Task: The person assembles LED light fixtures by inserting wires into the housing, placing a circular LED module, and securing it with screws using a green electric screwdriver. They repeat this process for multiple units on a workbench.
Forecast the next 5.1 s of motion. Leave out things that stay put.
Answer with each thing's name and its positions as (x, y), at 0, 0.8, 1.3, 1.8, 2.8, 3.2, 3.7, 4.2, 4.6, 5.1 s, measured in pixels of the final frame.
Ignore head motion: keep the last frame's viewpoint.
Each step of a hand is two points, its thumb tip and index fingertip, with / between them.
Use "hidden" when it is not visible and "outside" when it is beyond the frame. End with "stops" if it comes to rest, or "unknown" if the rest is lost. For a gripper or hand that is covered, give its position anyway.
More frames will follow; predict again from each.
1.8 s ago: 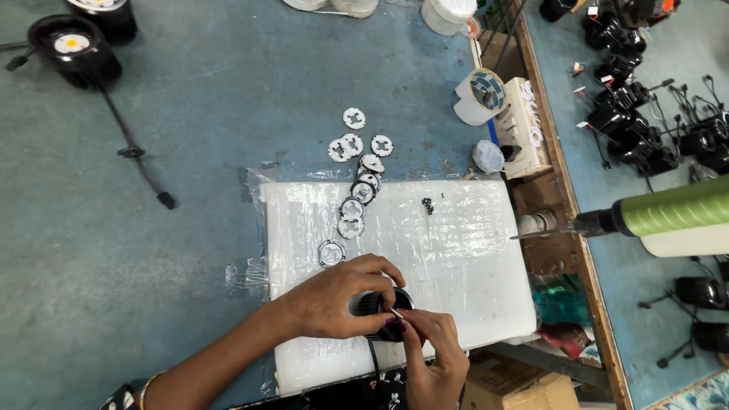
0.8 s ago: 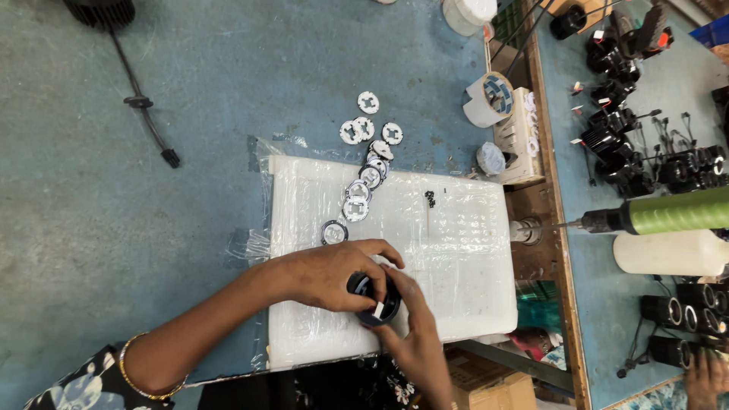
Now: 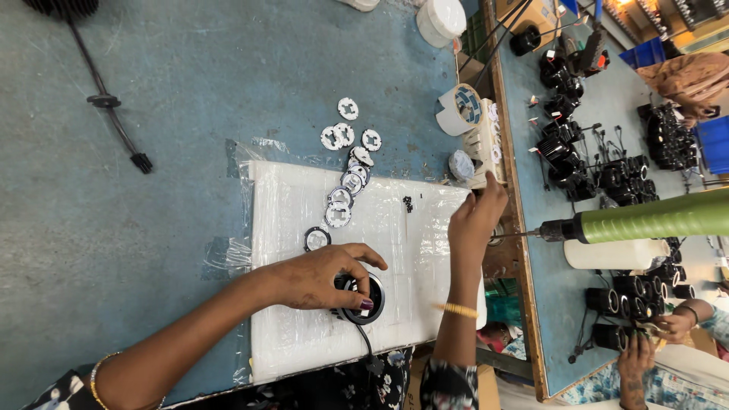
thin paste applicator stick: hidden (470, 168) (477, 170) (478, 175) (470, 166) (475, 168) (479, 178) (465, 183) (461, 184) (453, 231)
left hand: (367, 309)/(356, 306) (371, 311)/(358, 305) (371, 311)/(360, 302) (372, 311)/(360, 304) (373, 311)/(362, 302) (374, 309)/(361, 302) (374, 310)/(362, 302) (374, 310)/(360, 302) (369, 310)/(364, 302) (350, 310)/(344, 303)
right hand: (471, 197)/(489, 172) (482, 168)/(478, 162) (486, 175)/(480, 171) (489, 178)/(483, 175) (484, 167)/(479, 162) (485, 170)/(476, 163) (498, 179)/(490, 170) (486, 185)/(477, 180) (478, 187)/(473, 181) (470, 243)/(464, 232)

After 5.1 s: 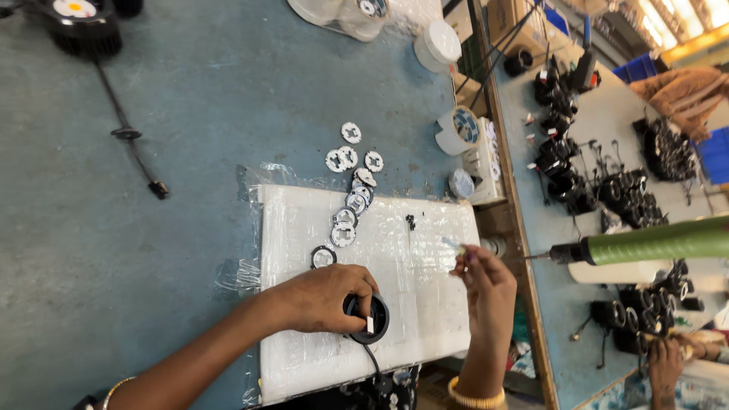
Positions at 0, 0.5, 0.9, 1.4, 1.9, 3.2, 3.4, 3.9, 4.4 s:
thin paste applicator stick: (456, 247) (381, 337) (365, 341) (362, 341) (364, 343) (368, 352) (370, 353) (371, 340) (376, 340)
left hand: (357, 328)/(350, 322) (353, 329)/(337, 317) stops
right hand: (473, 259)/(467, 248) (397, 359)/(396, 350) (371, 366)/(374, 356) (360, 365)/(364, 368) (364, 376)/(368, 370) (377, 367)/(377, 357) (376, 377)/(380, 367) (381, 368)/(383, 360) (387, 365)/(388, 358)

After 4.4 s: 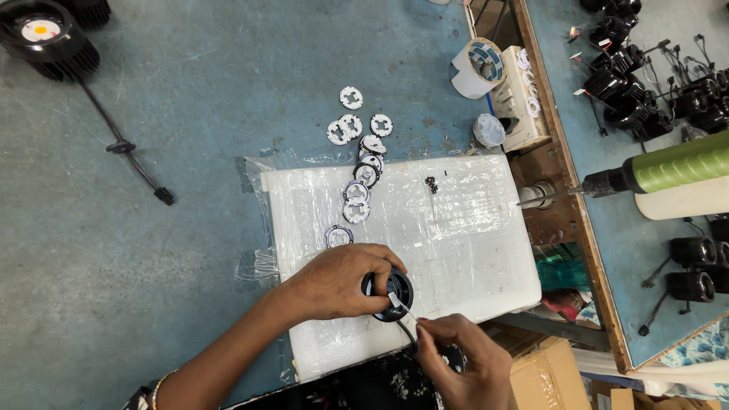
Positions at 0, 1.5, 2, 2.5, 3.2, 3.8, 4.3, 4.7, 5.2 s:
left hand: (382, 304)/(363, 299) (375, 306)/(370, 296) (377, 304)/(370, 294) (375, 303)/(359, 297) (371, 300)/(354, 299) (380, 289)/(379, 280) (372, 299)/(369, 298) (373, 297)/(374, 289) (387, 305)/(382, 286)

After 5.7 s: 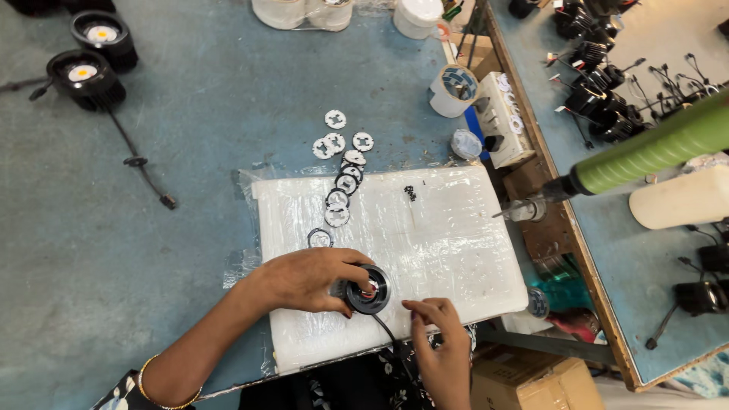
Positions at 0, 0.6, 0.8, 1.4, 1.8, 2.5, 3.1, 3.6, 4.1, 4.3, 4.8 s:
black LED light housing with cable: (366, 288) (384, 285) (385, 286) (386, 300) (385, 312) (379, 311) (381, 306) (377, 301) (372, 301) stops
left hand: (351, 324)/(366, 293) (378, 321)/(387, 284) (381, 322)/(388, 283) (375, 339)/(386, 303) (378, 350)/(385, 310) (368, 343)/(377, 313) (369, 336)/(374, 304) (365, 327)/(367, 291) (355, 330)/(362, 300) (354, 326)/(363, 297) (352, 329)/(358, 293)
right hand: (412, 316)/(405, 301) (372, 314)/(361, 306) (375, 312)/(366, 297) (373, 330)/(372, 312) (408, 347)/(400, 324) (396, 347)/(387, 321) (397, 348)/(387, 319) (389, 338)/(384, 308) (385, 339)/(377, 302) stops

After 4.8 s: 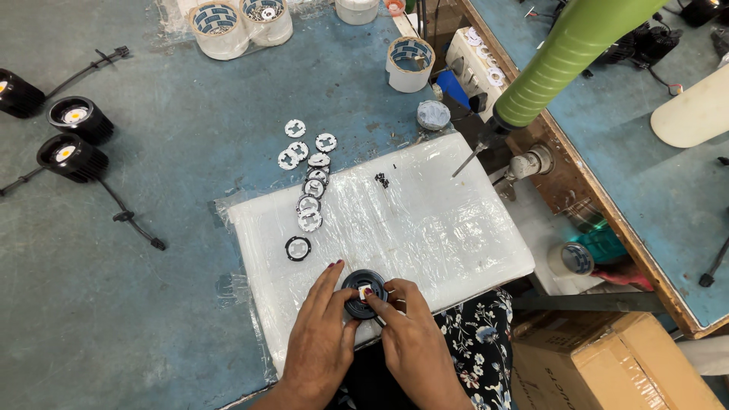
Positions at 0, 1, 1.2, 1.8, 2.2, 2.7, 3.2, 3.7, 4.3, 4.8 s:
black LED light housing with cable: (364, 294) (363, 294) (363, 294) (366, 292) (367, 291) (360, 296) (367, 311) (373, 314) (376, 310) (377, 309)
round white LED holder with black rim: (297, 248) (297, 248) (297, 248) (297, 248) (297, 248) (297, 248) (297, 248) (356, 245) (379, 255) (367, 304)
left hand: (353, 325)/(352, 289) (352, 324)/(351, 299) (351, 322)/(353, 299) (357, 326)/(365, 302) (363, 333)/(365, 284) (363, 338)/(365, 253) (363, 341)/(368, 288) (371, 343)/(374, 290) (373, 351)/(369, 277) (376, 352)/(369, 277)
right hand: (387, 325)/(368, 294) (389, 327)/(365, 294) (388, 327)/(366, 293) (395, 323)/(368, 294) (397, 320)/(371, 292) (398, 307)/(376, 282) (325, 264)/(307, 234) (360, 266)/(357, 232) (386, 273)/(393, 243) (376, 327)/(383, 286)

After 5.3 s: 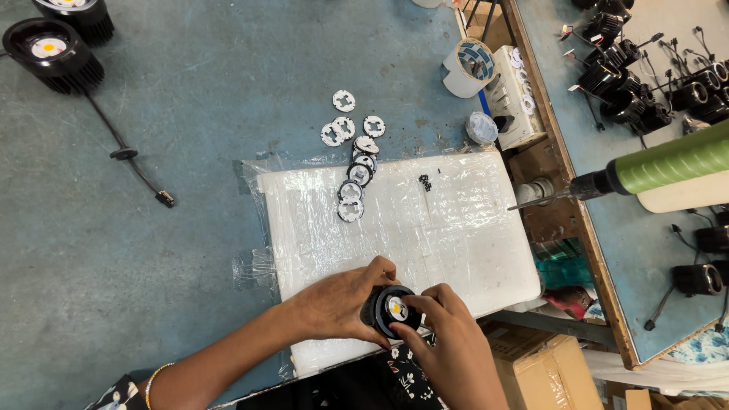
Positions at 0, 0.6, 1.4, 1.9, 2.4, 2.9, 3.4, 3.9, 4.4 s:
left hand: (389, 358)/(388, 281) (391, 355)/(390, 282) (388, 351)/(388, 301) (386, 353)/(388, 307) (382, 352)/(400, 301) (384, 345)/(389, 322) (380, 349)/(394, 293) (380, 350)/(396, 298) (380, 344)/(389, 306)

